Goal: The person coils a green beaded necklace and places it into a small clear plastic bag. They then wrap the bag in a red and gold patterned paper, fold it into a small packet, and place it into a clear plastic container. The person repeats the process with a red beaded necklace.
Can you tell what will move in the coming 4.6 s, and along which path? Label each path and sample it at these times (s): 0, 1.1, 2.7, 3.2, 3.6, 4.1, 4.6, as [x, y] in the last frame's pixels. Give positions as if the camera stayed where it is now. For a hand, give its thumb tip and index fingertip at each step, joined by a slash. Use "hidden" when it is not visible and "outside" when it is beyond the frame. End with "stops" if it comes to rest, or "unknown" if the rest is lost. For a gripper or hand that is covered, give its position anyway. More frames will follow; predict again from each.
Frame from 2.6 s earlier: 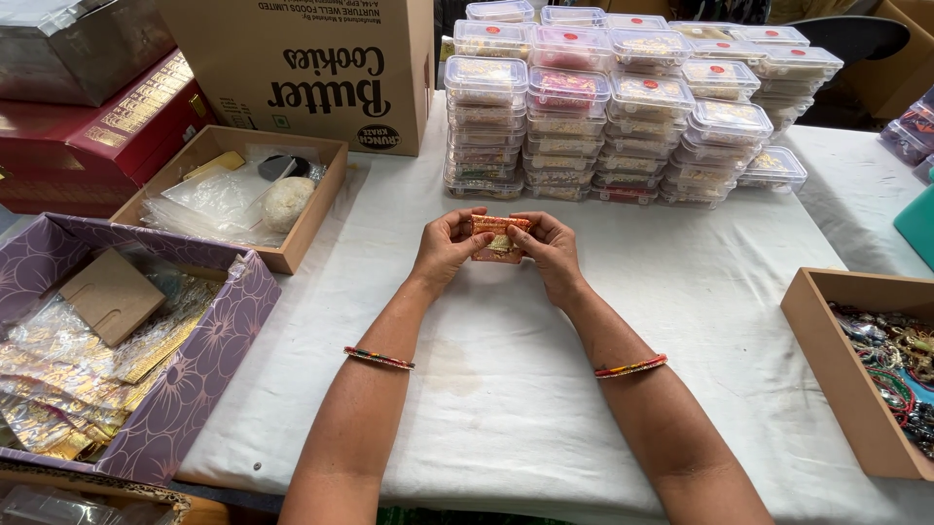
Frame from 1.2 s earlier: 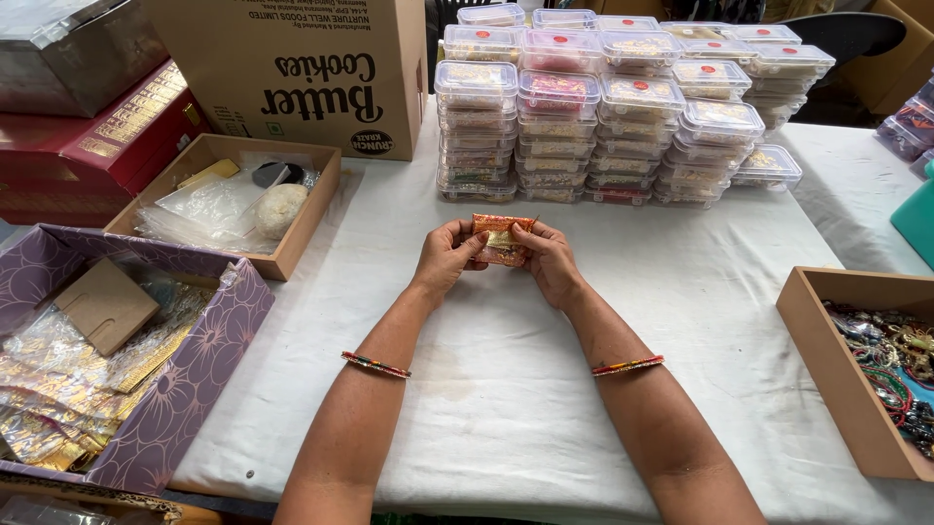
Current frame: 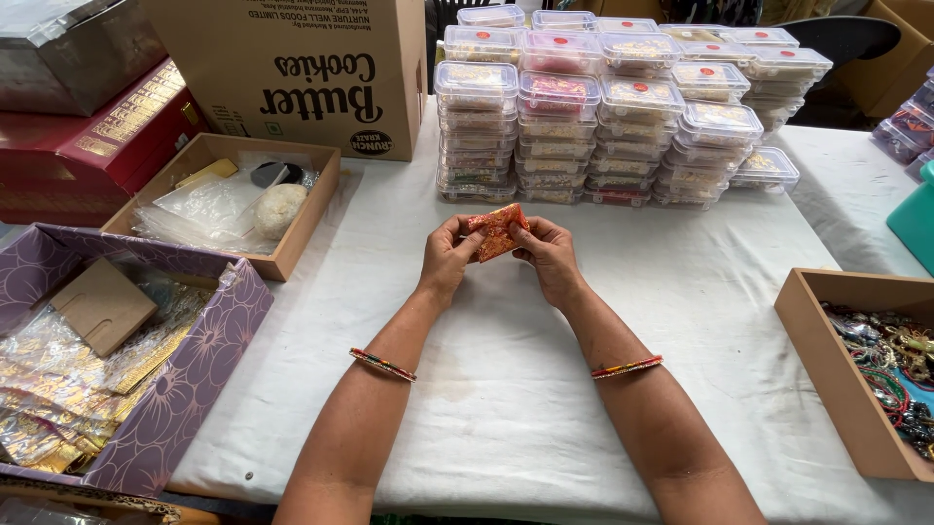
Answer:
red and gold paper packet: [496, 232] [498, 237] [486, 246] [486, 244] [485, 242] [545, 208] [588, 197]
clear plastic container with hinged lid: hidden hidden hidden hidden hidden [481, 246] [511, 254]
right hand: [515, 224]/[508, 226] [513, 228]/[506, 233] [504, 235]/[499, 239] [502, 234]/[496, 239] [501, 232]/[495, 237] [559, 211]/[554, 211] [598, 202]/[598, 203]

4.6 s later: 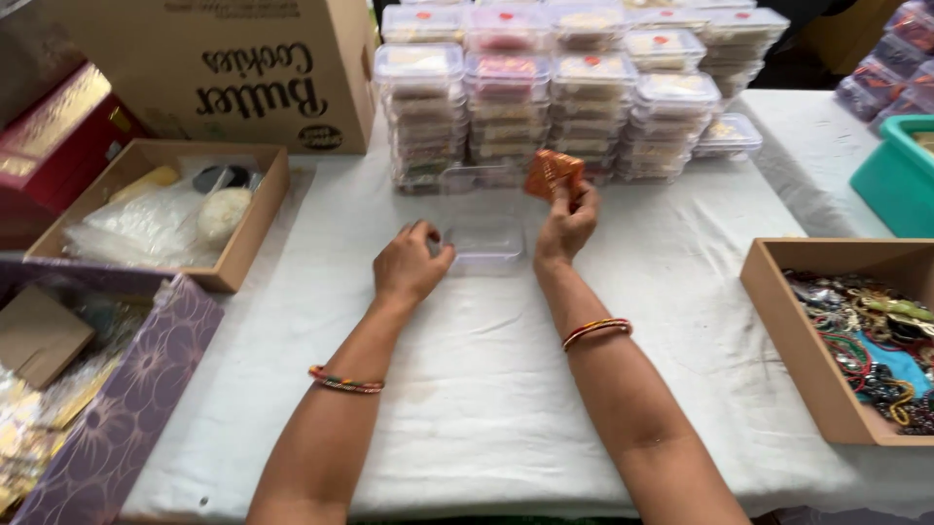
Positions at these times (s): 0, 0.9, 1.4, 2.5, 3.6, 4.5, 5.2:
red and gold paper packet: [555, 175] [487, 215] [468, 236] [466, 237] [468, 237] [452, 230] [459, 224]
clear plastic container with hinged lid: [483, 238] [471, 225] [470, 232] [467, 231] [470, 227] [452, 233] [459, 226]
left hand: [446, 246]/[434, 238] [445, 251]/[448, 203] [447, 244]/[447, 212] [467, 249]/[434, 201] [468, 250]/[428, 184] [435, 211]/[438, 221] [452, 226]/[447, 210]
right hand: [565, 179]/[566, 181] [498, 212]/[507, 182] [483, 226]/[486, 214] [480, 233]/[484, 222] [470, 242]/[508, 172] [466, 237]/[479, 217] [471, 231]/[485, 207]

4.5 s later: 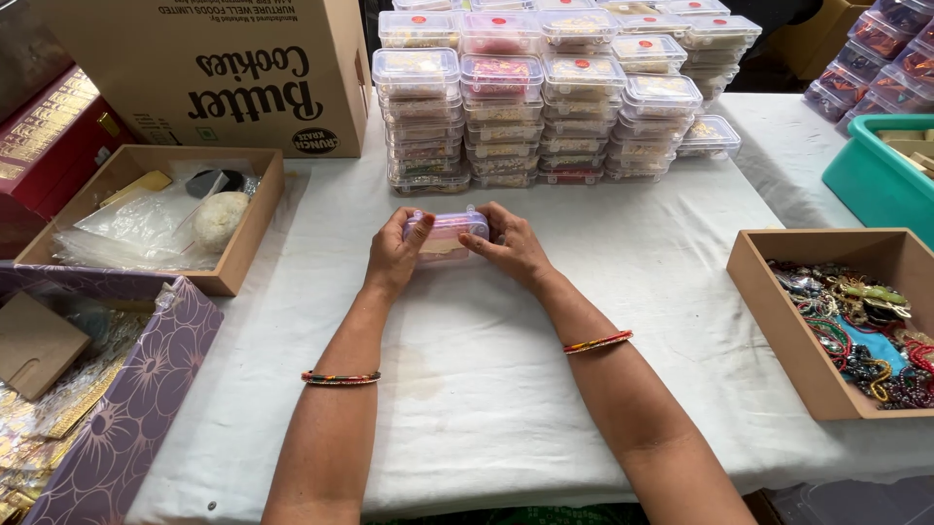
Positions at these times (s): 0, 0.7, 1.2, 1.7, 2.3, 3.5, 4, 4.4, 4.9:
left hand: [429, 214]/[430, 224] [446, 229]/[439, 213] [454, 234]/[446, 214] [463, 281]/[452, 250] [459, 262]/[454, 252] [456, 246]/[449, 214] [457, 251]/[449, 216] [461, 254]/[448, 215] [452, 248]/[444, 229]
right hand: [459, 240]/[471, 220] [464, 234]/[476, 210] [469, 231]/[478, 209] [467, 236]/[467, 232] [457, 239]/[469, 180] [469, 242]/[462, 215] [465, 241]/[461, 219] [464, 242]/[462, 221] [485, 238]/[471, 220]

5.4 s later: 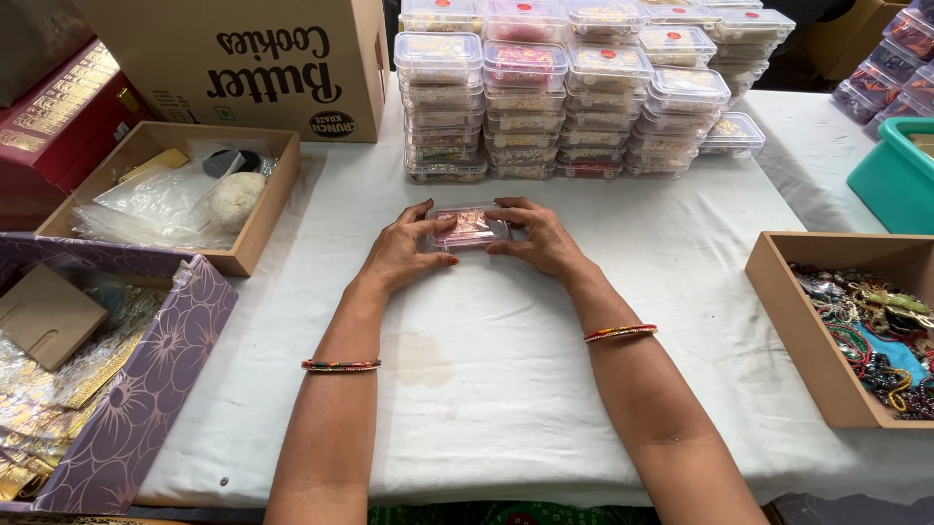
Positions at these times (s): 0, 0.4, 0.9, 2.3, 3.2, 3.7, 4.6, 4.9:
red and gold paper packet: [467, 227] [463, 226] [458, 226] [682, 55] stops
clear plastic container with hinged lid: [468, 229] [465, 227] [461, 227] [682, 61] stops
left hand: [458, 268]/[454, 226] [461, 264]/[453, 224] [454, 261]/[453, 226] [468, 253]/[451, 220] [456, 239]/[443, 228] [452, 243]/[444, 226] [454, 242]/[445, 224] [470, 233]/[463, 219]
right hand: [489, 253]/[484, 214] [479, 251]/[485, 214] [477, 253]/[484, 214] [731, 100]/[751, 51] [902, 277]/[907, 273] [904, 330]/[899, 310] unknown

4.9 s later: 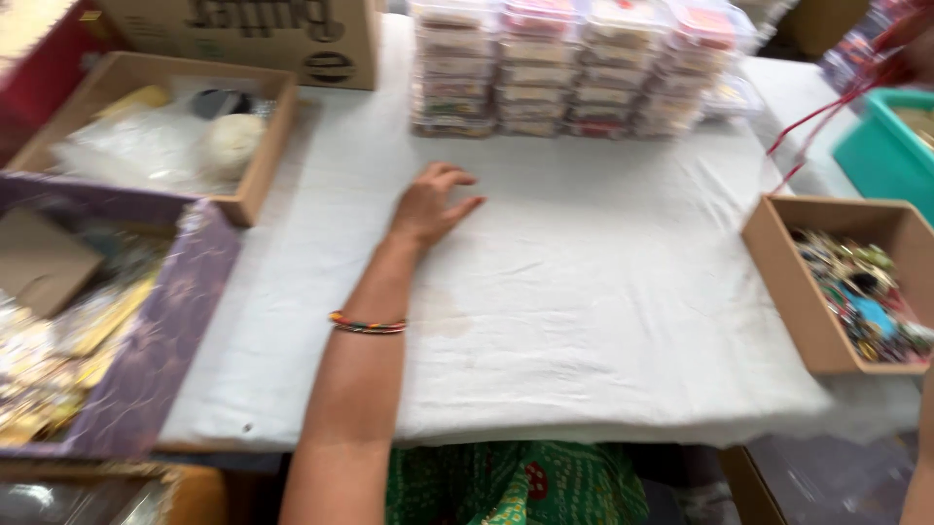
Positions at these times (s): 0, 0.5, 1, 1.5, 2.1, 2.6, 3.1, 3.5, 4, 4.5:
red beaded necklace: hidden [489, 211] [473, 209] [482, 213] [491, 215] [489, 214] [487, 215] [489, 216] [488, 177] [500, 162]
left hand: [478, 199]/[469, 184] [463, 171]/[446, 135] [454, 196]/[446, 187] [495, 182]/[487, 190] [484, 183]/[488, 189] [485, 178]/[476, 197] [486, 176]/[482, 191] [477, 169]/[472, 192] [385, 173]/[382, 145] [395, 185]/[395, 171]

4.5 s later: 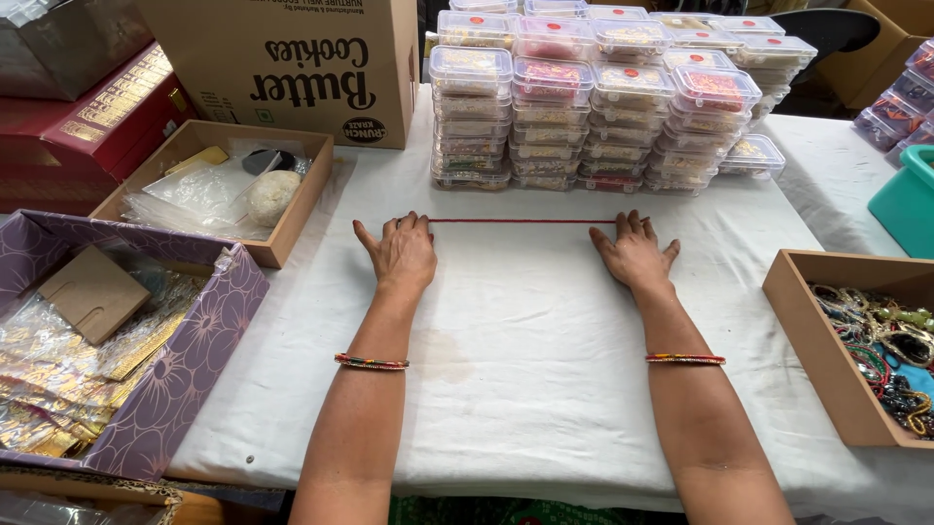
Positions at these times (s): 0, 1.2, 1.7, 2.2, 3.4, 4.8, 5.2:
red beaded necklace: [521, 220] [531, 220] [550, 226] [546, 238] [588, 242] [573, 259] [562, 260]
left hand: [421, 239]/[422, 226] [456, 249]/[443, 217] [450, 245]/[445, 224] [421, 233]/[421, 230] [495, 263]/[486, 221] [483, 216]/[495, 214] [477, 217]/[482, 206]
right hand: [591, 233]/[621, 214] [552, 238]/[578, 207] [648, 238]/[673, 221] [671, 245]/[668, 238] [527, 254]/[532, 226] [489, 231]/[494, 227] [473, 259]/[480, 250]

